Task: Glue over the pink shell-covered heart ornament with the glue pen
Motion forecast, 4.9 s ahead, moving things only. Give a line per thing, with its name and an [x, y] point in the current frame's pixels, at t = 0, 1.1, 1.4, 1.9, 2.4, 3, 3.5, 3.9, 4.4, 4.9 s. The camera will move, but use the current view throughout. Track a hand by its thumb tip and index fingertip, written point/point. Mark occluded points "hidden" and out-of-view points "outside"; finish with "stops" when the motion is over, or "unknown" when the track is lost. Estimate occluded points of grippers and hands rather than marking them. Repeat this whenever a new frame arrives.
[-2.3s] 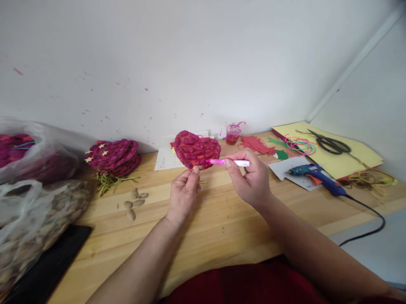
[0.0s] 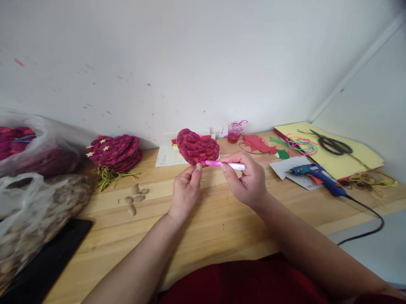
pink and white glue pen: [224, 165] [227, 161] [224, 162] [239, 150] [243, 119] [241, 120] [239, 133] [224, 159] [221, 161] [220, 163]
left hand: [203, 164]/[200, 181] [202, 167]/[205, 180] [202, 169]/[207, 178] [201, 167]/[206, 173] [202, 165]/[206, 170] [200, 166]/[207, 175] [202, 166]/[207, 177] [206, 170]/[211, 180] stops
right hand: [223, 166]/[223, 163] [228, 159]/[229, 161] [225, 160]/[227, 162] [241, 145]/[243, 148] [241, 114]/[242, 117] [236, 117]/[241, 122] [240, 125]/[244, 130] [221, 156]/[224, 157] [217, 161]/[221, 162] [217, 162]/[221, 163]

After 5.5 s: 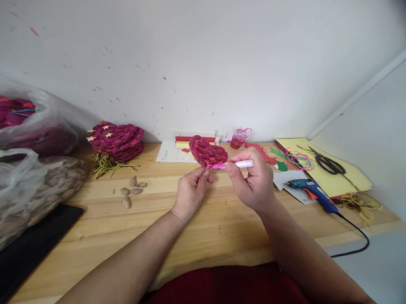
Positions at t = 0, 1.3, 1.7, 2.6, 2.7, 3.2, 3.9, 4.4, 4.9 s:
pink and white glue pen: [231, 165] [235, 160] [239, 160] [239, 160] [238, 160] [236, 162] [238, 161] [236, 160] [234, 163]
left hand: [208, 171]/[211, 182] [209, 173]/[211, 183] [209, 171]/[211, 181] [208, 170]/[211, 179] [208, 170]/[211, 179] [207, 169]/[210, 178] [207, 169]/[210, 177] [206, 168]/[210, 177] [204, 166]/[207, 174]
right hand: [227, 164]/[232, 164] [234, 157]/[238, 161] [237, 156]/[242, 160] [236, 157]/[241, 162] [236, 157]/[240, 160] [234, 160]/[236, 162] stops

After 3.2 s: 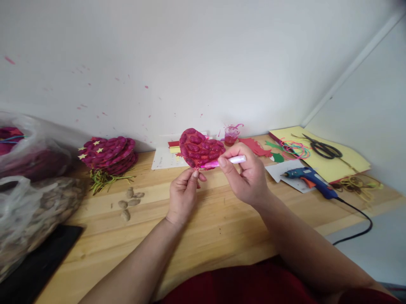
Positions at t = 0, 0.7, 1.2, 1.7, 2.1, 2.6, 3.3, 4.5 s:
pink shell-covered heart ornament: [200, 149] [200, 148] [199, 148] [198, 150] [198, 151] [197, 151] [190, 151] [190, 151]
right hand: [222, 160]/[224, 162] [222, 160]/[225, 163] [221, 159]/[224, 162] [221, 162]/[223, 163] [220, 162]/[222, 165] [219, 163]/[223, 165] [217, 165]/[220, 166] [215, 167]/[217, 166]

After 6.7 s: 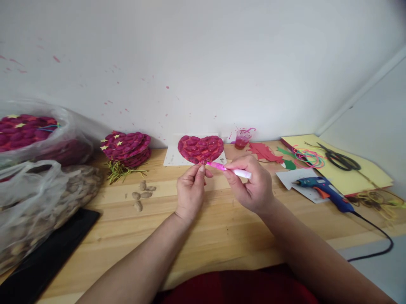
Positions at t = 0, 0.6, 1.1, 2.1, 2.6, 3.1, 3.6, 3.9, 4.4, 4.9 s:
pink and white glue pen: [228, 170] [227, 169] [230, 168] [229, 168] [228, 168] [229, 169] [230, 169] [232, 166] [230, 166] [233, 163]
right hand: [225, 172]/[226, 170] [225, 172]/[227, 171] [226, 170]/[227, 169] [225, 170]/[227, 170] [224, 171]/[226, 170] [225, 170]/[228, 171] [225, 170]/[227, 170] [228, 168]/[230, 166] [228, 168]/[230, 167] [231, 164]/[233, 162]

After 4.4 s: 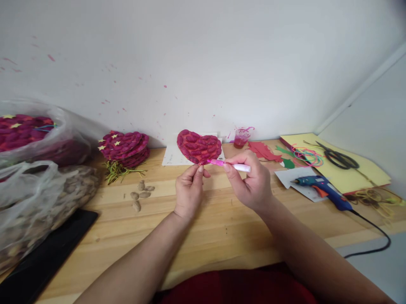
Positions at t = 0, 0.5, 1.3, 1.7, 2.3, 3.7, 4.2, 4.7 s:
pink and white glue pen: [229, 165] [232, 162] [227, 167] [227, 168] [229, 165] [234, 162] [243, 152] [225, 156]
left hand: [204, 166]/[209, 176] [204, 166]/[209, 175] [205, 165]/[208, 175] [205, 164]/[208, 176] [204, 164]/[207, 177] [209, 166]/[206, 175] [203, 167]/[198, 170] [210, 168]/[202, 170]
right hand: [226, 167]/[229, 166] [230, 163]/[231, 161] [225, 169]/[226, 168] [223, 170]/[225, 170] [226, 167]/[227, 167] [233, 162]/[235, 161] [241, 153]/[239, 154] [219, 158]/[219, 154]

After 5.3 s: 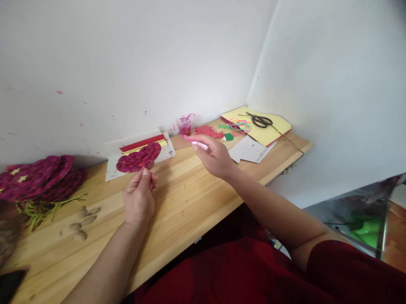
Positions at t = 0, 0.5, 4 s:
pink shell-covered heart ornament: [139, 158] [149, 159] hidden
pink and white glue pen: [195, 142] [203, 135] hidden
left hand: [151, 167]/[152, 176] [160, 169]/[161, 180] [391, 228]/outside
right hand: [195, 145]/[187, 139] [202, 135]/[202, 132] unknown

